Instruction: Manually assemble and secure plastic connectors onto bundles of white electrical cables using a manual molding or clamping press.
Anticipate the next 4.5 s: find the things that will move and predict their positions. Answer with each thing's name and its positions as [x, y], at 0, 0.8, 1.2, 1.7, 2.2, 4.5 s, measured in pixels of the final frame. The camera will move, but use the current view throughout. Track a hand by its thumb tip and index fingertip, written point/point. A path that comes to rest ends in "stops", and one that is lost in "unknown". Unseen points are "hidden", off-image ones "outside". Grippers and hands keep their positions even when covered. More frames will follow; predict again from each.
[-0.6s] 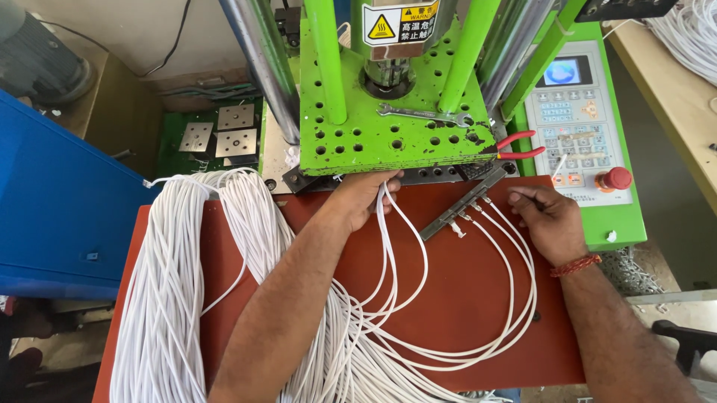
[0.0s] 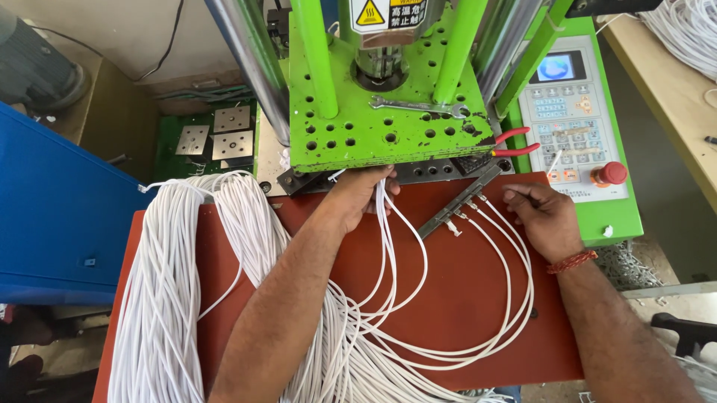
second bunch of white cables: [524, 272] [524, 272] [524, 272] [524, 272] [524, 272] [504, 277]
dark metal connector holder bar: [458, 201] [458, 201] [458, 201] [458, 201] [458, 201] [434, 217]
left hand: [388, 163]/[394, 177] [388, 188]/[378, 182] [387, 188]/[379, 183] [386, 192]/[377, 182] [386, 192]/[373, 190] unknown
right hand: [511, 197]/[507, 189] [387, 125]/[381, 113] [398, 158]/[400, 154] [415, 118]/[405, 99] [377, 104]/[374, 111] [450, 218]/[446, 203]

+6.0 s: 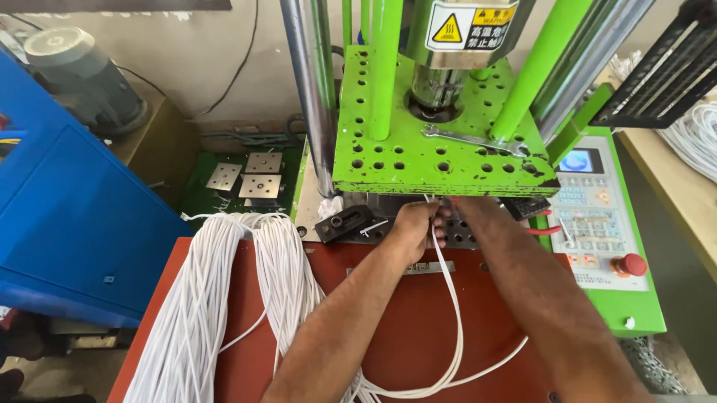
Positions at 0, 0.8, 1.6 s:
left hand: [435, 200]/[445, 213] [397, 191]/[391, 194] [385, 191]/[383, 183]
right hand: [427, 165]/[431, 159] [509, 264]/[534, 267] [421, 196]/[432, 191]

